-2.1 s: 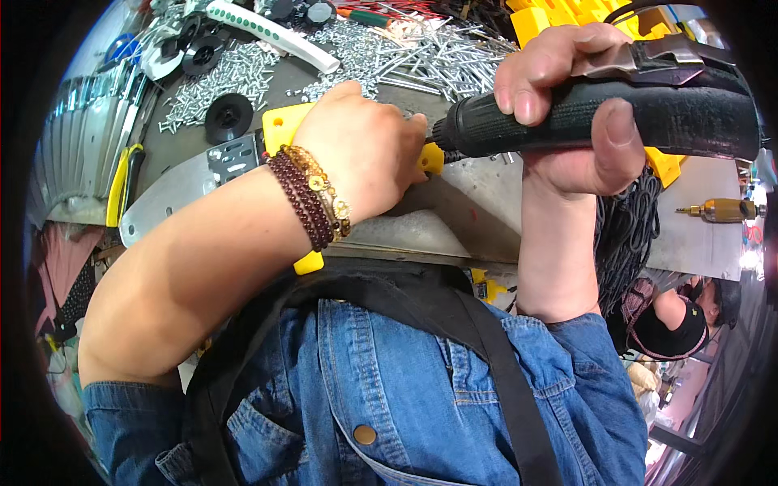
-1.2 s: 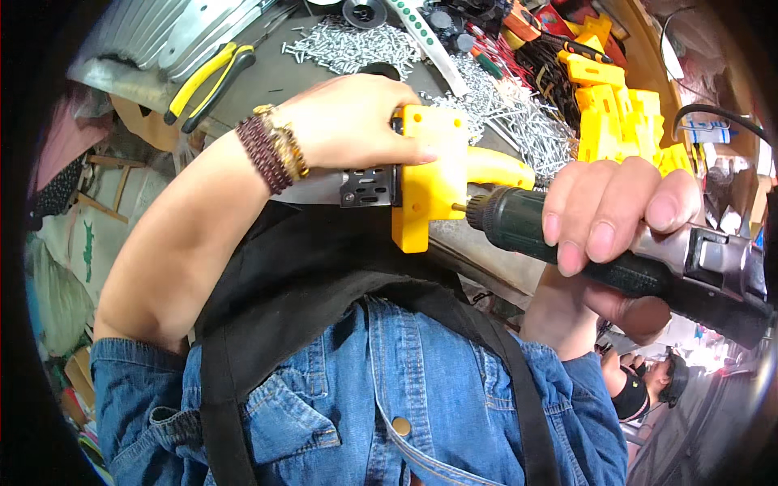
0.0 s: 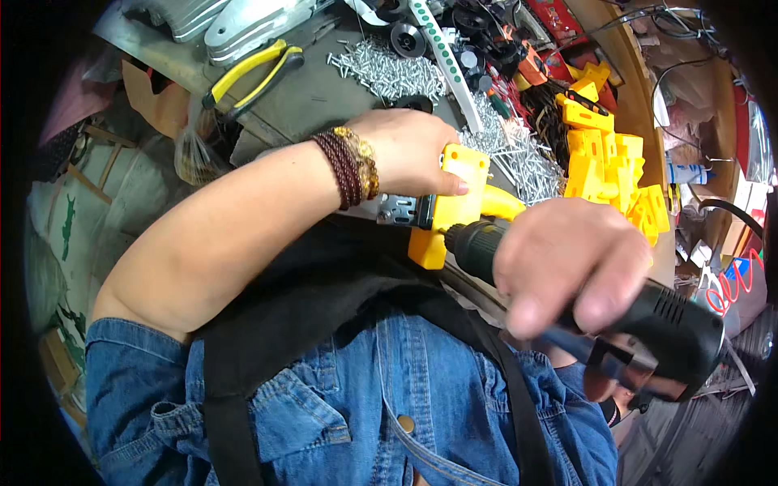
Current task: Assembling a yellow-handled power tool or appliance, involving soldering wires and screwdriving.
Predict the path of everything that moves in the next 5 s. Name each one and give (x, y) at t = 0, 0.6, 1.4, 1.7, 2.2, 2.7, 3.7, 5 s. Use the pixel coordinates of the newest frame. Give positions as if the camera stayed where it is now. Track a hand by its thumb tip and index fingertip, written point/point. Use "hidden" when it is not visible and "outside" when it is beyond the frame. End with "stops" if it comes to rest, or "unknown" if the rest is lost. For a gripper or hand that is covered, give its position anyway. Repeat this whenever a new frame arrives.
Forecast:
yellow-handled tool with metal plate: (457, 204) (460, 216) (464, 220) (451, 218) (450, 219) (439, 221) (382, 196) (381, 200)
dark green electric screwdriver: (583, 298) (604, 159) (646, 190) (628, 184) (621, 172) (645, 204) (559, 248) (549, 237)
white strip of green stickers: (446, 58) (446, 58) (446, 58) (446, 58) (446, 58) (446, 58) (453, 73) (463, 81)
left hand: (462, 194)/(448, 156) (459, 197)/(447, 158) (466, 206)/(476, 166) (453, 204)/(460, 162) (453, 202)/(462, 160) (445, 203)/(456, 164) (435, 79)/(436, 78) (401, 146)/(404, 142)
right hand: (586, 393)/(581, 316) (701, 289)/(669, 130) (705, 316)/(719, 210) (682, 295)/(671, 174) (675, 270)/(651, 157) (705, 296)/(713, 217) (593, 268)/(594, 236) (595, 258)/(590, 225)

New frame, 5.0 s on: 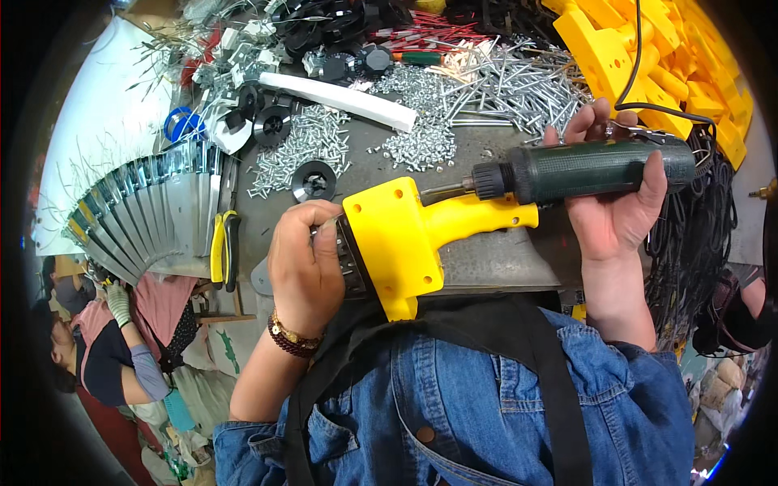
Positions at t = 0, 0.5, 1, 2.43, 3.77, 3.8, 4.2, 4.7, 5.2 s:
yellow-handled tool with metal plate: (391, 241) (398, 244) (405, 243) (420, 251) (397, 245) (397, 245) (397, 245) (401, 246) (409, 239)
dark green electric screwdriver: (583, 170) (584, 174) (579, 171) (594, 188) (617, 246) (618, 246) (618, 235) (601, 246) (602, 246)
left hand: (328, 222)/(328, 215) (325, 227)/(323, 220) (329, 232)/(327, 228) (354, 231)/(352, 227) (382, 94)/(380, 90) (383, 95)/(382, 91) (386, 101)/(391, 100) (340, 264)/(339, 258) (350, 283)/(349, 280)
right hand: (667, 162)/(633, 112) (667, 166)/(635, 122) (662, 158)/(621, 114) (667, 180)/(640, 142) (686, 298)/(683, 215) (687, 297)/(682, 214) (695, 271)/(686, 199) (672, 275)/(660, 199) (677, 269)/(667, 203)

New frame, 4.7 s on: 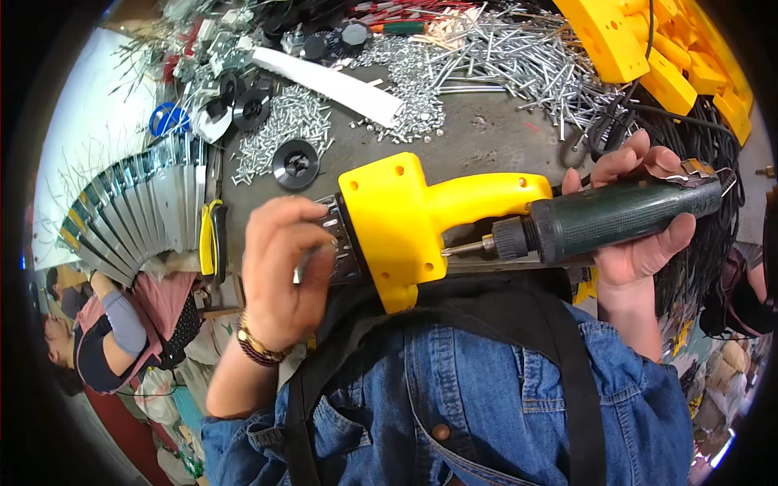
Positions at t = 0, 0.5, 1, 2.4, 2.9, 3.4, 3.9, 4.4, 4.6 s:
yellow-handled tool with metal plate: (391, 224) (399, 218) (405, 217) (404, 221) (404, 219) (369, 209) (244, 197) (315, 152) (305, 155)
dark green electric screwdriver: (608, 216) (605, 222) (598, 223) (589, 230) (688, 250) (689, 115) stops
bundled black power cord: (608, 128) (608, 128) (608, 128) (608, 128) (608, 128) (612, 124) outside outside outside
left hand: (325, 246)/(322, 238) (337, 265)/(336, 262) (346, 274)/(341, 270) (366, 273)/(355, 271) (342, 269)/(320, 218) (298, 278)/(269, 225) (219, 279)/(233, 242) (305, 251)/(279, 204) (303, 249)/(270, 201)
right hand: (687, 249)/(670, 164) (690, 242)/(677, 170) (685, 238)/(663, 172) (670, 267)/(662, 185) (745, 302)/(754, 242) (643, 137)/(645, 117) outside outside outside

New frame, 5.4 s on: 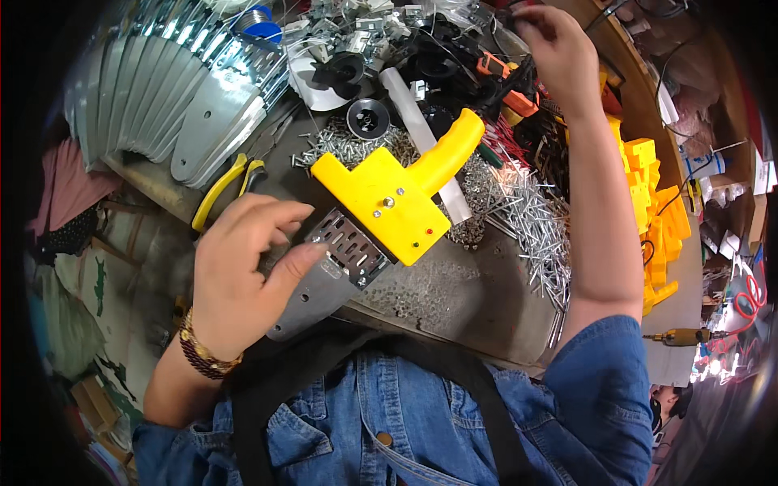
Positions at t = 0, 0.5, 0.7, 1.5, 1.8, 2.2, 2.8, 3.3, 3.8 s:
yellow-handled tool with metal plate: (391, 204) (391, 204) (391, 204) (378, 186) (377, 183) (398, 196) (383, 200) (374, 200) (396, 209)
black round dial knob: hidden (398, 246) (404, 253) (393, 199) (395, 195) (395, 193) (377, 189) (371, 189) (386, 202)
bundled black power cord: (508, 30) (513, 77) (513, 77) (513, 77) (513, 77) (532, 84) (500, 71) (478, 76) (499, 76)
left hand: (317, 254)/(300, 199) (366, 253)/(367, 211) (368, 263)/(370, 217) (353, 289)/(341, 205) (351, 289)/(343, 204) (333, 276)/(348, 187) (371, 212)/(378, 175) (364, 215)/(364, 181) (366, 236)/(390, 221)
right hand: (524, 26)/(519, 17) (432, 274)/(397, 202) (438, 270)/(392, 210) (385, 222)/(402, 182) (394, 215)/(404, 178) (541, 83)/(545, 61) (531, 70)/(529, 59) (527, 73)/(525, 58) (524, 76)/(523, 58)

